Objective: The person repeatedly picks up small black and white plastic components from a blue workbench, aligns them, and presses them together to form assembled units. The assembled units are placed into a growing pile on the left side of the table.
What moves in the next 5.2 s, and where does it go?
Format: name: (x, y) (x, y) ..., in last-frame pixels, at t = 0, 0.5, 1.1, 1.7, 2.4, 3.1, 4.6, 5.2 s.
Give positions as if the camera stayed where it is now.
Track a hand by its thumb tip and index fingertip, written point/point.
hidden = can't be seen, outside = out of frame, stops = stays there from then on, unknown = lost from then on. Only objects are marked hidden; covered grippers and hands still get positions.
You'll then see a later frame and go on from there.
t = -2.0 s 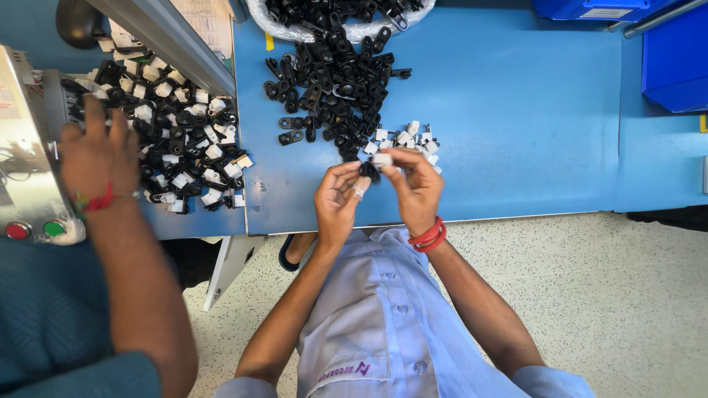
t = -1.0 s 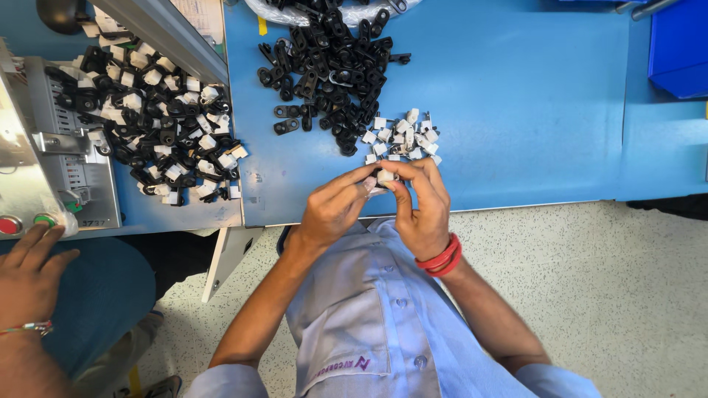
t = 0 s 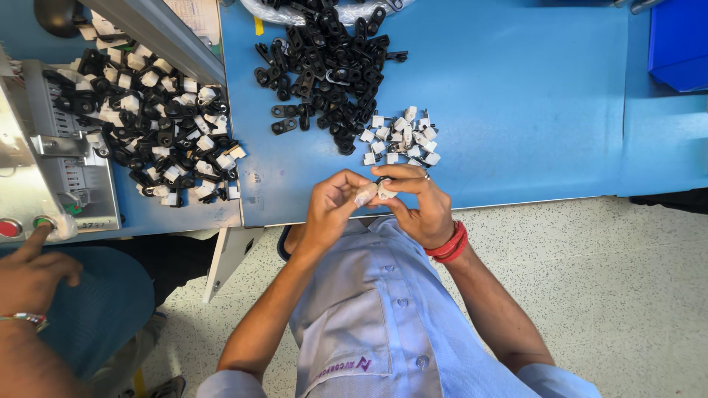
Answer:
white plastic block: (387, 190) (385, 189) (394, 182) (387, 207) (387, 195) hidden hidden hidden
black plastic clip: hidden hidden hidden hidden hidden hidden (358, 196) (371, 206)
left hand: (369, 188)/(374, 188) (361, 181)/(364, 183) (361, 189)/(368, 181) (365, 192)/(374, 186) (363, 192)/(367, 172) (210, 144)/(189, 117) (348, 183)/(365, 182) (359, 194)/(354, 183)
right hand: (377, 197)/(392, 184) (379, 198)/(395, 165) (380, 182)/(398, 173) (370, 228)/(386, 198) (369, 211)/(390, 183) (374, 147)/(377, 132) (381, 182)/(369, 168) (377, 192)/(365, 173)

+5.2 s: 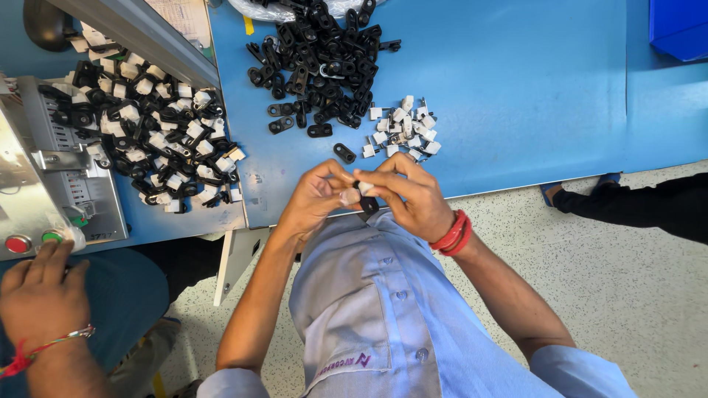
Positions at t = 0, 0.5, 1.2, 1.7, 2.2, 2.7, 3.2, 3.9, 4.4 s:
black plastic clip: (368, 203) (365, 172) (378, 169) (375, 171) (382, 175) (388, 170) hidden hidden hidden
white plastic block: (366, 188) (372, 182) (390, 174) (382, 188) (387, 195) (389, 188) (274, 162) hidden hidden
black plastic clip: (344, 153) (344, 153) (344, 153) (344, 153) (344, 153) (344, 153) (344, 153) (333, 154) (354, 169)
white plastic block: hidden hidden hidden hidden hidden hidden hidden (381, 118) (370, 167)
left hand: (357, 192)/(351, 182) (356, 187)/(357, 165) (369, 171)/(376, 171) (362, 168)/(369, 171) (376, 178)/(377, 174) (372, 184)/(377, 161) (275, 161)/(260, 136) (336, 168)/(343, 152) (358, 182)/(354, 153)
right hand: (374, 189)/(359, 171) (372, 193)/(376, 168) (382, 178)/(395, 164) (375, 204)/(389, 177) (372, 214)/(391, 186) (373, 208)/(394, 178) (377, 172)/(377, 147) (375, 126)/(384, 112) (366, 175)/(362, 162)

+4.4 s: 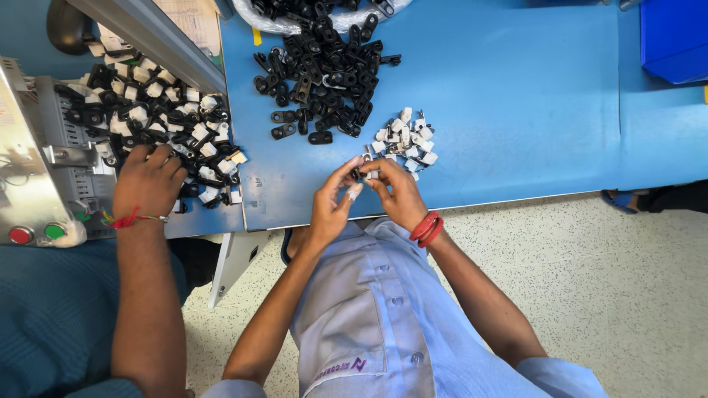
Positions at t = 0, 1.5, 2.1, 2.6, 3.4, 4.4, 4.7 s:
black plastic clip: (356, 175) (345, 193) (367, 192) (370, 200) (372, 204) (382, 193) (372, 190)
white plastic block: (372, 174) (357, 191) (377, 196) (390, 201) (385, 224) (386, 212) (386, 193)
left hand: (360, 188)/(356, 160) (348, 203)/(337, 194) (351, 204)/(355, 202) (353, 198)/(362, 201) (366, 209)/(369, 199) (371, 209)/(375, 184) (363, 208)/(373, 179)
right hand: (367, 181)/(364, 169) (359, 196)/(351, 174) (371, 204)/(385, 188) (376, 205)/(391, 192) (371, 247)/(383, 213) (370, 237)/(391, 201) (380, 204)/(379, 181)

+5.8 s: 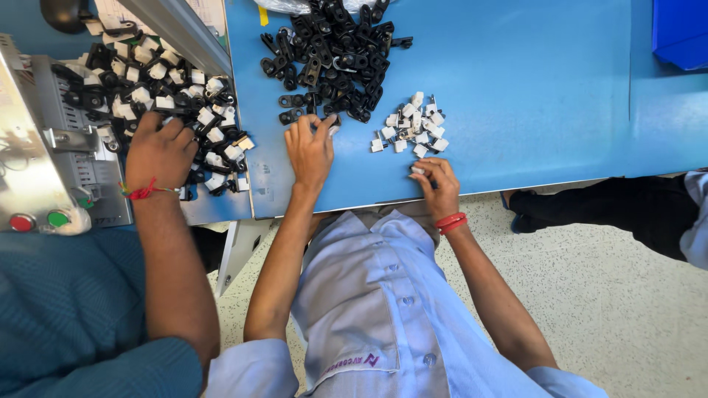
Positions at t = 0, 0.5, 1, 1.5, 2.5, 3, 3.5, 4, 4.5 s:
black plastic clip: (331, 121) (334, 124) (331, 129) (411, 164) (432, 214) (360, 175) (358, 166) (431, 155) (441, 165)
white plastic block: (418, 169) (415, 162) (415, 164) (427, 164) (450, 207) (374, 174) (364, 172) (464, 163) (470, 174)
left hand: (331, 132)/(332, 116) (319, 137)/(331, 117) (336, 136)/(332, 122) (394, 166)/(396, 152) (415, 203)/(418, 206) (358, 190)/(351, 177) (345, 183)/(347, 181) (366, 171)/(372, 171) (420, 175)/(423, 170)
right hand: (414, 174)/(417, 162) (413, 169)/(414, 158) (412, 171)/(414, 161) (424, 171)/(426, 154) (451, 201)/(443, 200) (374, 183)/(373, 159) (365, 181)/(381, 169) (430, 165)/(445, 155) (452, 176)/(467, 164)

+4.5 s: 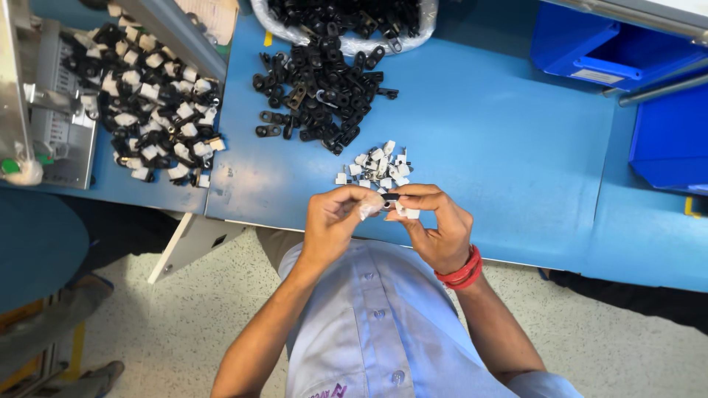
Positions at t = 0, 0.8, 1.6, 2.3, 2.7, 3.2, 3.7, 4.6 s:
black plastic clip: (391, 197) (347, 199) (398, 196) hidden hidden hidden hidden hidden
white plastic block: (408, 210) (357, 220) (406, 210) hidden hidden hidden hidden hidden
black plastic clip: (268, 130) (268, 130) (268, 130) (268, 130) (271, 126) (302, 171) (301, 212) (293, 180)
white plastic block: (341, 178) (341, 178) (341, 178) (341, 178) (347, 179) (328, 177) (331, 210) (325, 199)
left hand: (375, 203)/(379, 199) (327, 189)/(342, 196) (375, 210)/(379, 188) (131, 109)/(110, 84) (258, 141)/(273, 112) (296, 178)/(301, 166) (297, 200)/(300, 199) (291, 190)/(300, 187)
right hand: (397, 209)/(411, 200) (341, 229)/(357, 204) (396, 215)/(412, 193) (349, 178)/(354, 156) (343, 177)/(329, 164) (313, 175)/(312, 158) (317, 202)/(295, 190) (291, 195)/(298, 176)

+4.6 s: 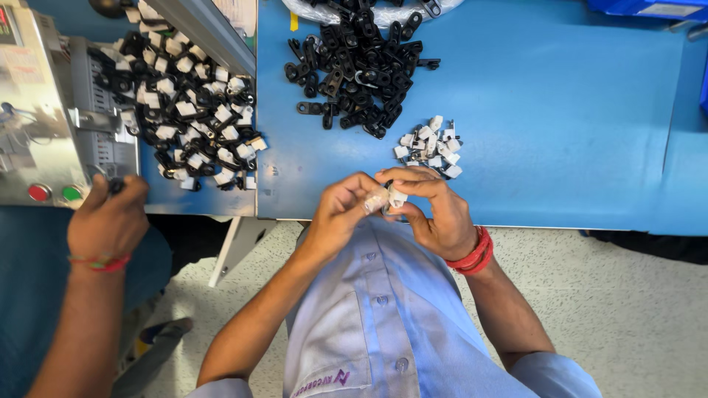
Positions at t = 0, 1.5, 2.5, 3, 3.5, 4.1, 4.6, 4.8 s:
black plastic clip: (387, 188) (372, 188) hidden hidden hidden hidden hidden hidden
white plastic block: (397, 198) (382, 209) hidden hidden hidden hidden hidden hidden
black plastic clip: (310, 108) (310, 108) (310, 108) (310, 108) (313, 122) (370, 213) (377, 178) (383, 193)
white plastic block: hidden hidden hidden (446, 150) (396, 164) (382, 201) (387, 176) (389, 188)
left hand: (380, 196)/(388, 193) (355, 193)/(365, 184) (219, 156)/(204, 128) (307, 127)/(309, 102) (316, 130)/(316, 117) (361, 200)/(374, 196) (366, 190)/(367, 182) (367, 195)/(364, 187)
right hand: (391, 204)/(401, 185) (369, 228)/(379, 197) (397, 196)/(407, 157) (440, 151)/(459, 139) (400, 166)/(398, 154) (388, 199)/(380, 192) (393, 183)/(391, 160) (392, 193)/(390, 172)

